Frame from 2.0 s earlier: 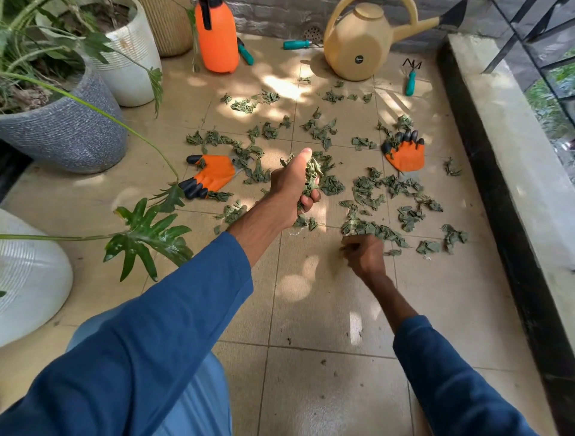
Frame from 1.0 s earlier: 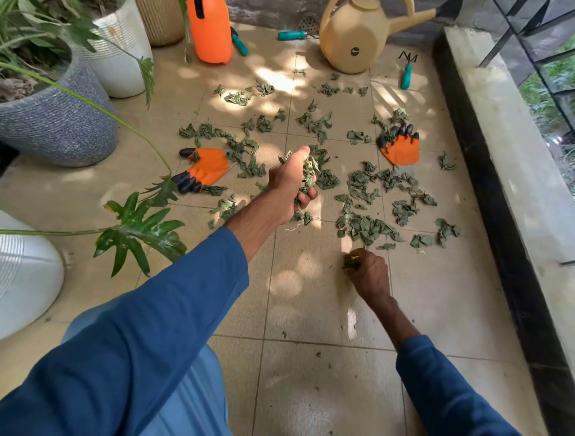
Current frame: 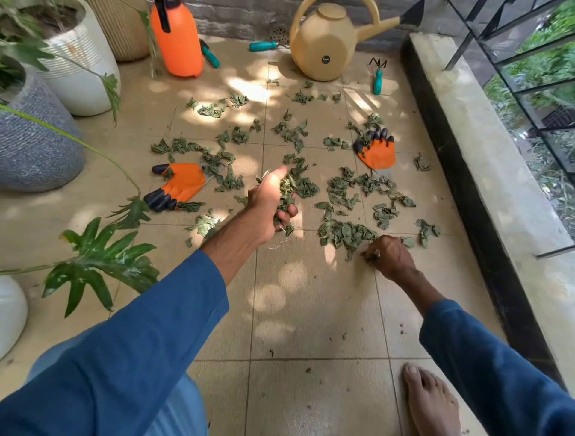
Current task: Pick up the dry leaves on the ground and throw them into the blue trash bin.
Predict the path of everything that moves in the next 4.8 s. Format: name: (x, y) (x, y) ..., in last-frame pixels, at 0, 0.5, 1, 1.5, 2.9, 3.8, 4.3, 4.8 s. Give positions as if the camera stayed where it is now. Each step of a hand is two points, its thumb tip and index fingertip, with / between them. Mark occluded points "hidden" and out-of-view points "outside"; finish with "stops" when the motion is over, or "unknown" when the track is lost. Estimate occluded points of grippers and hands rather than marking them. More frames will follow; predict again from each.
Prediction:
large handful of dry leaves: (285, 193) (291, 199) (281, 208) (284, 211) (279, 217) stops
small handful of dry leaves: (371, 256) (401, 252) (400, 245) (419, 238) (420, 239) (430, 233) (396, 232) (373, 239)
left hand: (288, 172)/(290, 191) (295, 178)/(301, 195) (287, 185)/(287, 201) (291, 187)/(291, 202) (287, 193)/(289, 207) stops
right hand: (371, 259)/(370, 255) (400, 261)/(399, 255) (396, 251)/(397, 245) (419, 242)/(424, 238) (420, 243)/(421, 236) (429, 241)/(431, 233) (394, 239)/(394, 228) (374, 240)/(374, 239)

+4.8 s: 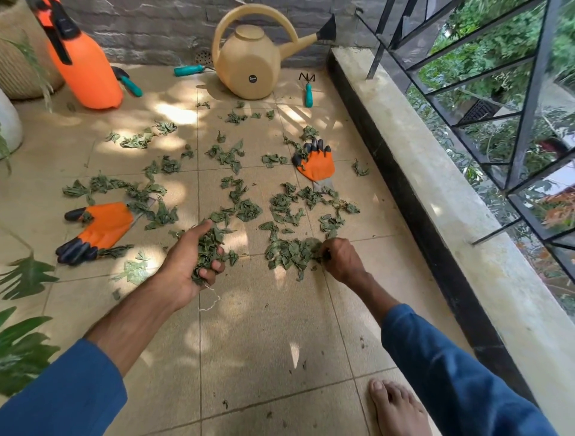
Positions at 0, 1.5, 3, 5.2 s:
large handful of dry leaves: (208, 252) (230, 336) hidden hidden
small handful of dry leaves: (322, 253) (235, 262) hidden hidden
left hand: (215, 224)/(218, 236) (220, 273)/(232, 316) unknown
right hand: (322, 254)/(322, 253) (231, 273)/(237, 254) unknown

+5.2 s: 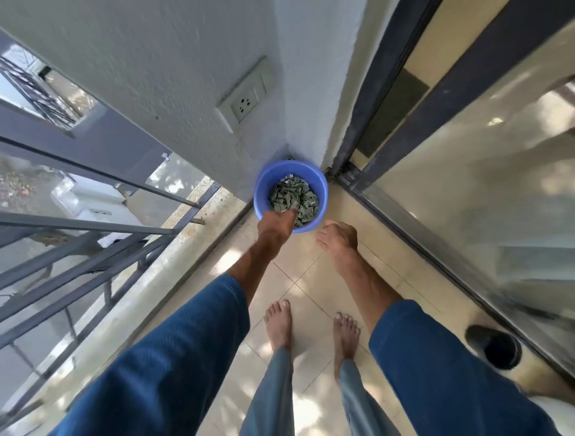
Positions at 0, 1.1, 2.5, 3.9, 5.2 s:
left hand: (294, 207)/(288, 225) outside outside outside outside
right hand: (323, 230)/(320, 223) outside outside outside outside

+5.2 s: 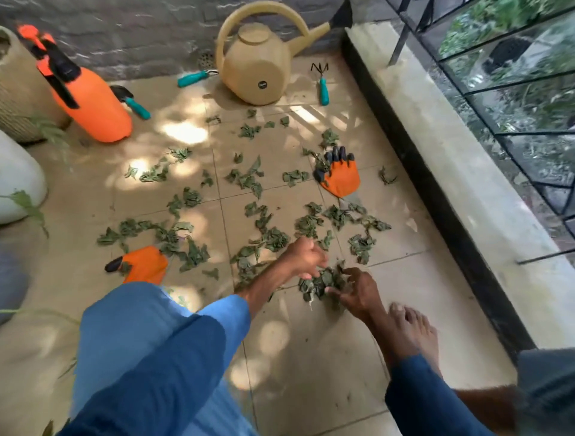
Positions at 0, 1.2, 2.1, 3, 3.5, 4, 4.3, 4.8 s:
bunch of dry green leaves: (323, 283) (300, 239) (291, 241) (291, 238) (293, 238) (297, 242) (297, 238) (300, 236)
left hand: (327, 254)/(327, 257) (294, 215)/(312, 229) (286, 223)/(298, 235) (285, 226)/(291, 231) (290, 219)/(300, 231) (296, 215)/(307, 233) (291, 219)/(302, 230) (296, 223)/(305, 231)
right hand: (327, 292)/(344, 276) (296, 233)/(297, 228) (329, 267)/(327, 256) (317, 229)/(312, 222) (325, 279)/(323, 276) (297, 244)/(301, 238) (306, 236)/(306, 229) (320, 299)/(323, 293)

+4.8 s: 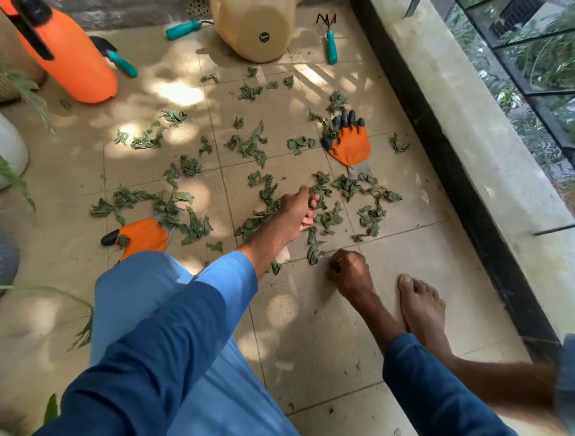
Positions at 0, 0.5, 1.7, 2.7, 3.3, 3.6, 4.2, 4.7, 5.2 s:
bunch of dry green leaves: (309, 207) (309, 210) (294, 217) (305, 214) (313, 216) (314, 215) (315, 214) (313, 216) (311, 216)
clump of curled dry leaves: (370, 218) (370, 218) (370, 218) (370, 218) (370, 218) (370, 218) (371, 218) (371, 235) (374, 219)
left hand: (306, 192)/(316, 201) (306, 183)/(322, 203) (290, 198)/(303, 213) (303, 198)/(312, 209) (315, 198)/(321, 212) stops
right hand: (330, 271)/(332, 266) (314, 204)/(323, 196) (326, 244)/(325, 240) (338, 220)/(336, 215) (371, 242)/(369, 236) (368, 233)/(370, 227) (365, 228)/(369, 221) (367, 240)/(370, 233) (375, 222)/(373, 220)

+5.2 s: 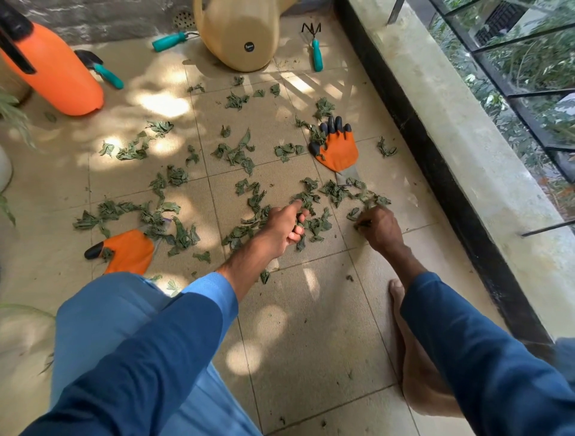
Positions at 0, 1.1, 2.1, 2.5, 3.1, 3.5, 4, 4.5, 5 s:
bunch of dry green leaves: (296, 223) (294, 221) (293, 221) (294, 220) (294, 221) (293, 222) (296, 220) (293, 206) (262, 186)
clump of curled dry leaves: (363, 224) (367, 227) (349, 226) (360, 224) (378, 206) (373, 211) (368, 208) (339, 197) (314, 168)
left hand: (300, 204)/(306, 215) (296, 203)/(303, 212) (297, 203)/(304, 213) (296, 203)/(303, 214) (297, 204)/(304, 215) (296, 205)/(301, 215) (299, 204)/(306, 214) (295, 192)/(302, 198) (263, 174)/(269, 178)
right hand: (364, 226)/(362, 225) (367, 233)/(369, 225) (351, 229)/(351, 225) (357, 228)/(360, 224) (380, 212)/(383, 204) (380, 207)/(378, 209) (365, 210)/(365, 205) (331, 201)/(328, 199) (310, 173)/(303, 162)

